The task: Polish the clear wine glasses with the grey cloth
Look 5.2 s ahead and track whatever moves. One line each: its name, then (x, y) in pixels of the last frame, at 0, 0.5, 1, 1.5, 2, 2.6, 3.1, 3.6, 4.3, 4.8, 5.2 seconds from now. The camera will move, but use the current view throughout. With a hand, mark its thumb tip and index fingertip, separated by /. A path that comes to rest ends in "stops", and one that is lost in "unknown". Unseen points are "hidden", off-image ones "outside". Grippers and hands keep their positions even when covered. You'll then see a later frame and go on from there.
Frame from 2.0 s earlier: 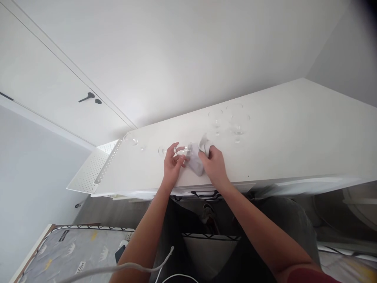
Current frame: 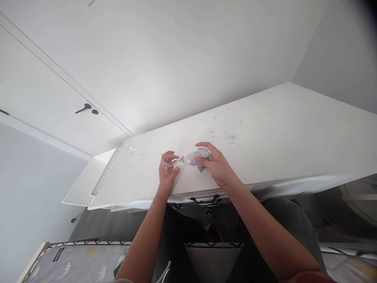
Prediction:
grey cloth: (199, 158) (196, 151) (195, 156) (200, 147) (193, 160) (184, 164) (181, 163) (176, 166) (179, 170) (184, 167) (193, 165)
clear wine glass: (184, 160) (177, 161) (182, 162) (193, 160) (173, 154) (182, 167) (179, 167) (179, 159) (171, 164) stops
left hand: (179, 165)/(174, 157) (170, 158)/(169, 168) (177, 161)/(175, 167) (191, 173)/(194, 169) (176, 163)/(181, 165) (186, 175)/(185, 169) (186, 175)/(181, 183) (181, 168)/(180, 164) (167, 164)/(170, 155) (165, 163)/(165, 154) (174, 168)/(164, 159)
right hand: (197, 157)/(196, 147) (204, 170)/(178, 159) (204, 166)/(187, 154) (205, 162)/(196, 153) (205, 163)/(193, 148) (185, 166)/(186, 141) (182, 155)/(185, 151) (172, 168)/(179, 152) (178, 176)/(178, 171) (192, 168)/(188, 164) (192, 151)/(191, 151)

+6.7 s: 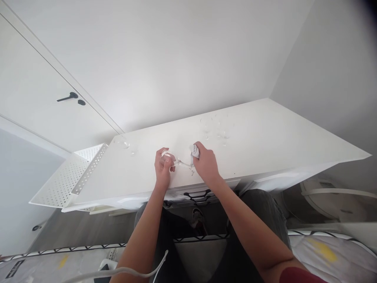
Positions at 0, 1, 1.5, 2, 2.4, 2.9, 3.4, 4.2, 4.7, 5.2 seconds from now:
grey cloth: (195, 153) (187, 174) (205, 159) (208, 158) (189, 165) (182, 166) (184, 159) (180, 160) (182, 159) (186, 156)
clear wine glass: (174, 160) (181, 155) (206, 136) (211, 135) stops
clear wine glass: (125, 145) (125, 145) (125, 145) (125, 145) (125, 145) (125, 145) (154, 155) (169, 156) (172, 157) (175, 154)
left hand: (169, 157)/(167, 151) (183, 160)/(173, 149) (171, 153)/(176, 153) (154, 155)/(156, 159) (122, 155)/(124, 156) (119, 151)/(126, 146) (147, 152)/(149, 150) (171, 159)/(171, 152) (173, 157)/(173, 150) (177, 159)/(175, 148)
right hand: (194, 154)/(191, 154) (189, 178)/(185, 169) (209, 161)/(205, 155) (213, 161)/(210, 161) (186, 164)/(183, 167) (187, 155)/(185, 156) (187, 156)/(192, 152) (184, 164)/(179, 146) (187, 164)/(179, 146) (192, 160)/(185, 143)

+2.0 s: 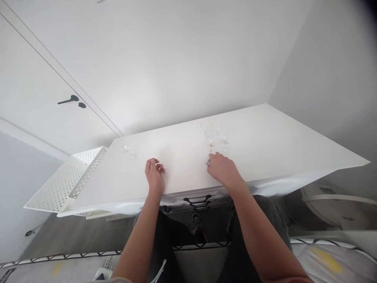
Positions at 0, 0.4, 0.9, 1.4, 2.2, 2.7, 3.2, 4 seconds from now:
grey cloth: (209, 163) (190, 170) (183, 171) (185, 164) (181, 165) (183, 164) (187, 161) (191, 162)
clear wine glass: (125, 147) (125, 147) (125, 147) (154, 160) (169, 161) (173, 162) (176, 159) (181, 163)
left hand: (154, 159)/(156, 163) (122, 158)/(124, 160) (119, 154)/(126, 149) (147, 156)/(150, 153) (171, 164)/(172, 156) (173, 162)/(174, 155) (178, 164)/(176, 153) (175, 171)/(171, 164)
right hand: (214, 166)/(211, 166) (186, 170)/(183, 172) (188, 160)/(185, 161) (188, 160)/(192, 157) (185, 169)/(180, 151) (187, 169)/(180, 151) (193, 165)/(186, 148) (199, 163)/(193, 150)

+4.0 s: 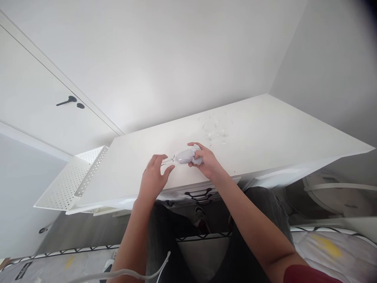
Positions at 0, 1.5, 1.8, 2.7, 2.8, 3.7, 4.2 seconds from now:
grey cloth: (189, 157) (188, 159) (182, 156) (185, 158) (191, 158) (180, 165) (179, 166)
clear wine glass: (178, 158) (164, 160) (169, 159) (183, 162) (181, 162) (179, 166) (176, 153)
left hand: (174, 166)/(169, 160) (165, 169)/(170, 178) (171, 167)/(176, 176) (186, 172)/(185, 185) (183, 172)/(185, 183) (188, 177)/(187, 185) (168, 173)/(163, 165)
right hand: (197, 157)/(190, 145) (191, 151)/(191, 143) (187, 152)/(187, 154) (188, 149)/(186, 146) (197, 143)/(179, 146) (181, 160)/(175, 157) (174, 162)/(175, 164)

